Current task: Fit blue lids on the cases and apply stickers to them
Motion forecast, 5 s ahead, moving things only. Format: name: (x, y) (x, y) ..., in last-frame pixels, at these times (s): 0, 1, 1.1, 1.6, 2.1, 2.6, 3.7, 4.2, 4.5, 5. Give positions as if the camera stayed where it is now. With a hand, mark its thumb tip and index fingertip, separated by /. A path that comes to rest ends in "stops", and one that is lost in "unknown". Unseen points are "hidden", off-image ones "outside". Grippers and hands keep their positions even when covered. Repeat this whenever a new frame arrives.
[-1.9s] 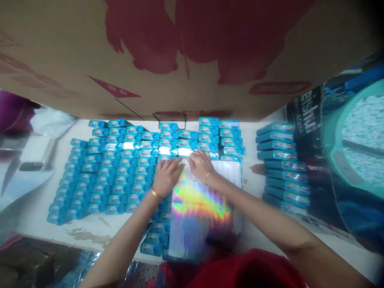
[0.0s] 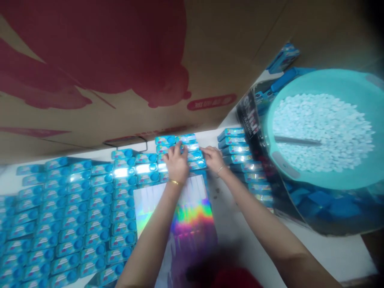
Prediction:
holographic sticker sheet: (177, 232) (176, 245) (177, 246) (175, 237) (175, 237) (175, 237) (182, 252) outside outside outside
holographic sticker strip: hidden hidden hidden (133, 210) (195, 155) (197, 154) (193, 156) stops
left hand: (186, 156)/(192, 149) (133, 203)/(140, 198) (133, 207)/(140, 202) (113, 221)/(105, 227) (185, 157)/(184, 161) (190, 156)/(189, 156) (144, 236)/(132, 225) outside unknown
right hand: (206, 153)/(197, 150) (140, 192)/(142, 195) (140, 192)/(143, 195) (142, 209)/(143, 211) (206, 154)/(208, 160) (206, 154)/(206, 157) (204, 207)/(209, 200) outside unknown

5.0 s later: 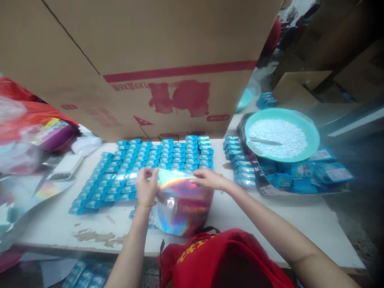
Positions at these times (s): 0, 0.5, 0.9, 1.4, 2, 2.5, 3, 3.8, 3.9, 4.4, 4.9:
holographic sticker sheet: (181, 202) (180, 194) (181, 188) stops
holographic sticker strip: hidden hidden hidden (197, 168) (207, 156) (213, 148) (211, 150) (208, 151) stops
holographic sticker strip: hidden hidden hidden hidden hidden hidden hidden hidden hidden (194, 167) (203, 158)
left hand: (158, 170)/(154, 174) (188, 167)/(188, 169) (194, 161)/(196, 161) (197, 168)/(196, 169) (203, 153)/(199, 156) (209, 147)/(207, 149) (208, 148)/(207, 150) (190, 163)/(189, 164) (191, 162)/(190, 163) (194, 170)/(195, 170) (199, 156)/(195, 158)
right hand: (190, 181)/(199, 184) (193, 168)/(197, 170) (197, 160)/(198, 165) (198, 162)/(200, 166) (214, 153)/(213, 159) (219, 147)/(219, 151) (217, 149)/(217, 152) (198, 158)/(198, 158) (196, 159)/(195, 163) (196, 159)/(197, 165) (209, 157)/(208, 162)

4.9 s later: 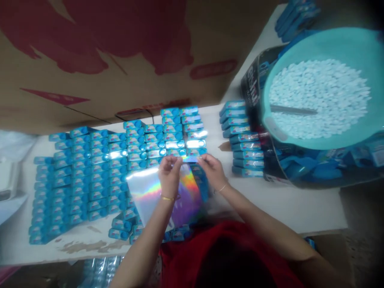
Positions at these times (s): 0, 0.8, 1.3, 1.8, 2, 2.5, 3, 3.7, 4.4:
holographic sticker strip: (190, 159) (200, 143) (197, 143) stops
holographic sticker strip: hidden hidden hidden hidden hidden (186, 169) (203, 153) (198, 152) (198, 152)
left hand: (182, 158)/(178, 161) (193, 144)/(192, 140) (173, 155)/(175, 151) (172, 167)/(175, 163) (175, 176)/(177, 174) (178, 168)/(173, 169) (198, 151)/(197, 153) (176, 160)/(177, 153) (170, 188)/(167, 189)
right hand: (199, 158)/(200, 165) (211, 144)/(208, 140) (198, 159)/(191, 151) (182, 173)/(176, 165) (182, 173)/(176, 165) (196, 169)/(195, 172) (213, 151)/(212, 155) (201, 167)/(192, 157) (181, 177)/(174, 173)

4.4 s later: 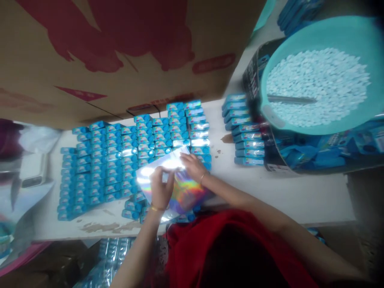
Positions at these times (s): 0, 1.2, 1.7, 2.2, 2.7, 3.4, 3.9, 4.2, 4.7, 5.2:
holographic sticker strip: (172, 170) (204, 150) stops
holographic sticker strip: hidden hidden hidden hidden (171, 176) (206, 158) (206, 158) stops
left hand: (174, 170)/(172, 170) (200, 150)/(198, 150) (191, 155)/(195, 149) (167, 160)/(169, 157) (167, 177)/(163, 179) (202, 157)/(197, 150) (199, 161)/(200, 154) (189, 162)/(193, 155) (162, 165)/(164, 162) (160, 186)/(157, 187)
right hand: (185, 164)/(179, 160) (214, 148)/(212, 149) (217, 156)/(211, 146) (182, 167)/(173, 161) (182, 165)/(177, 161) (214, 157)/(214, 162) (217, 164)/(211, 157) (216, 162)/(212, 151) (177, 170)/(168, 164) (175, 175)/(172, 172)

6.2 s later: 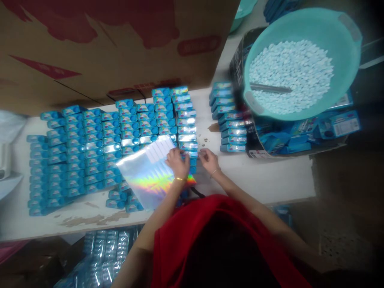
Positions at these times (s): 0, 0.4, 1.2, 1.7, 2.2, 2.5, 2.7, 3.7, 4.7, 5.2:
holographic sticker sheet: (154, 171) (154, 171) (156, 177) (143, 178) (140, 179) (140, 179) (140, 179) (140, 179) (136, 178) (134, 176)
holographic sticker strip: hidden hidden hidden (110, 178) (188, 172) (194, 166) (193, 164) (189, 163) stops
left hand: (186, 154)/(184, 152) (180, 161)/(185, 154) (143, 162)/(146, 159) (100, 185)/(94, 188) (181, 173)/(177, 175) (187, 170)/(182, 171) (186, 164)/(184, 167) (165, 168)/(169, 160) (116, 163)/(122, 160) (105, 196)/(104, 198)
right hand: (201, 154)/(200, 153) (204, 161)/(199, 152) (155, 159)/(149, 155) (131, 162)/(126, 161) (196, 171)/(199, 174) (207, 162)/(202, 168) (202, 165)/(204, 169) (200, 166)/(196, 157) (133, 168)/(123, 159) (132, 175)/(130, 175)

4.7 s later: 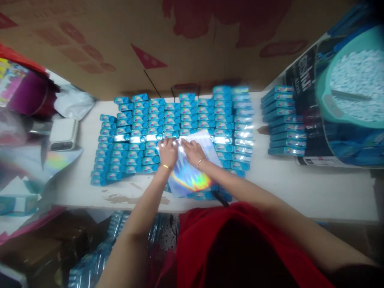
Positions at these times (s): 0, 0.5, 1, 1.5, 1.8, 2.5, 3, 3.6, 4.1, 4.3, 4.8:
holographic sticker strip: hidden (194, 164) (249, 177) (248, 165) (245, 163) stops
holographic sticker strip: hidden hidden hidden hidden hidden hidden hidden (223, 177) (245, 172) (242, 172) (241, 172)
left hand: (178, 145)/(181, 144) (189, 168)/(185, 170) (240, 175)/(237, 177) (243, 163)/(242, 165) (243, 164)/(241, 160) (171, 145)/(171, 139) (174, 152)/(176, 150) (217, 176)/(212, 177) (238, 172)/(237, 174) (238, 172)/(236, 173) (228, 175)/(233, 170)
right hand: (190, 152)/(181, 143) (208, 155)/(197, 157) (262, 180)/(261, 184) (260, 168)/(258, 171) (256, 168)/(253, 164) (200, 155)/(190, 148) (190, 154)/(180, 147) (232, 177)/(231, 183) (254, 175)/(253, 179) (251, 174)/(249, 177) (250, 179)/(244, 173)

